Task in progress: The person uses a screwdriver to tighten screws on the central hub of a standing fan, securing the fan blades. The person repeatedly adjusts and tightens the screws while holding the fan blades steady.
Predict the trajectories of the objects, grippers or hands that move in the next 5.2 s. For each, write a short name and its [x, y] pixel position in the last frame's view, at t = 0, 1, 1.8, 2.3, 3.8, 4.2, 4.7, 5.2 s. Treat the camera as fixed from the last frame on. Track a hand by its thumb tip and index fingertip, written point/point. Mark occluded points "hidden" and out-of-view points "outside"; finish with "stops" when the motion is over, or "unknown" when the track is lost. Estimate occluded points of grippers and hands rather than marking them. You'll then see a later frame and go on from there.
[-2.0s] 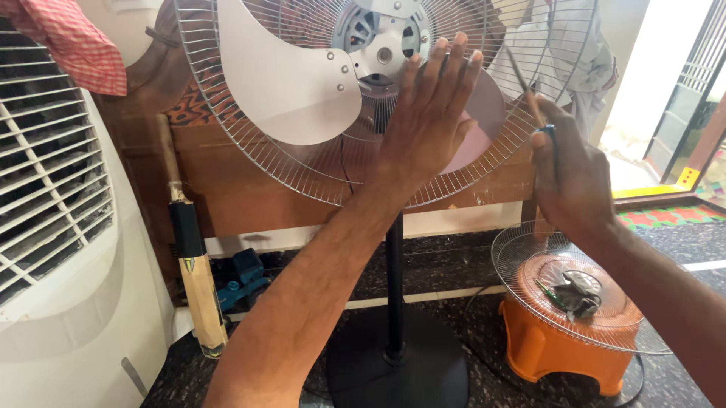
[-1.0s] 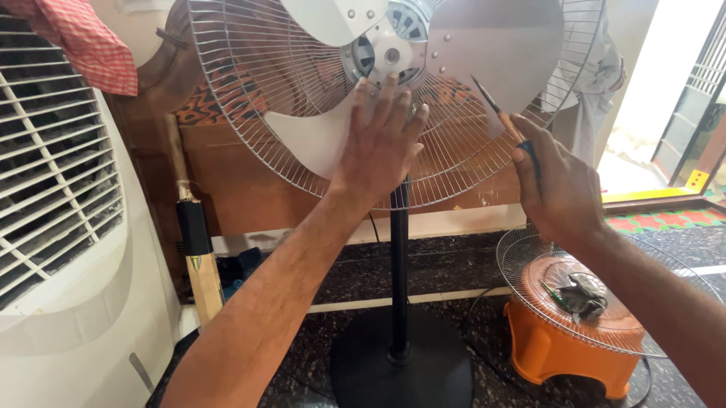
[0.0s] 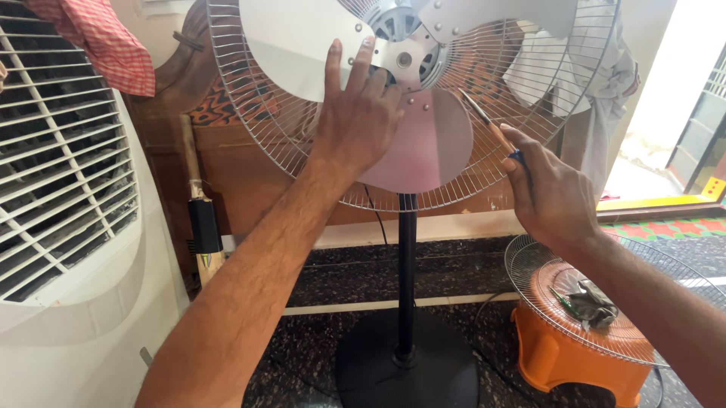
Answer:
blue-handled screwdriver: [498, 134] [499, 104] [484, 64] [479, 58] [474, 61] [466, 61] [467, 53] [467, 53]
left hand: [404, 111]/[397, 86] [436, 54]/[412, 28] [442, 55]/[413, 33] [440, 55]/[416, 32] [439, 52]/[412, 34] [440, 53]/[412, 35] [443, 51]/[413, 30] [445, 52]/[410, 40]
right hand: [506, 162]/[509, 128] [505, 130]/[506, 93] [496, 90]/[498, 77] [497, 79]/[488, 66] [492, 88]/[488, 68] [478, 88]/[478, 69] [487, 75]/[481, 66] [487, 75]/[477, 61]

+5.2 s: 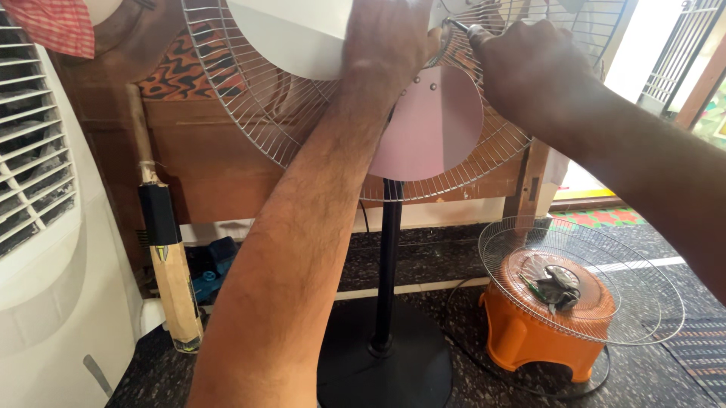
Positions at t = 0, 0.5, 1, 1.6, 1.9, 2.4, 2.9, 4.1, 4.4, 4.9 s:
three-blade metal fan rotor: [408, 32] [411, 30] [410, 32] [409, 30] [405, 32] [390, 29] [389, 66] stops
blue-handled screwdriver: [475, 33] [473, 39] [475, 32] [480, 31] [487, 37] [511, 91] [564, 154] hidden hidden [550, 289]
grey cleaning cloth: [557, 287] [557, 287] [557, 287] [557, 287] [557, 287] [557, 287] [557, 287] hidden hidden [567, 271]
left hand: [449, 31]/[411, 15] [442, 30]/[418, 6] [438, 30]/[412, 6] [439, 29]/[411, 3] [438, 31]/[417, 5] [415, 36]/[418, 5] [518, 167]/[543, 121] [542, 269]/[560, 236] [535, 268]/[552, 239] [529, 266]/[552, 237]
right hand: [497, 58]/[483, 42] [490, 69]/[475, 32] [497, 58]/[481, 34] [501, 61]/[486, 42] [508, 66]/[487, 34] [512, 116]/[516, 96] [548, 176]/[550, 151] [545, 263]/[552, 263] [548, 260]/[551, 262] [576, 266]/[569, 256]

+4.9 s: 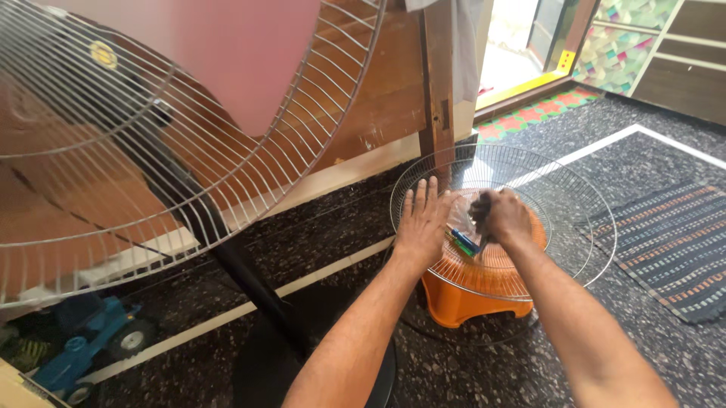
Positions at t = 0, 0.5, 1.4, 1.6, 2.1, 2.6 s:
three-blade metal fan rotor: [193, 40] [193, 40] outside outside outside outside
grey cleaning cloth: [482, 215] [478, 159] hidden outside [111, 44] [93, 5]
left hand: [431, 230]/[448, 189] [446, 206]/[453, 150] [105, 43]/outside [124, 60]/outside [62, 15]/outside [72, 18]/outside
right hand: [490, 207]/[483, 197] [501, 145]/[483, 121] [167, 7]/outside [211, 48]/outside [304, 76]/[203, 75] [296, 64]/[217, 46]

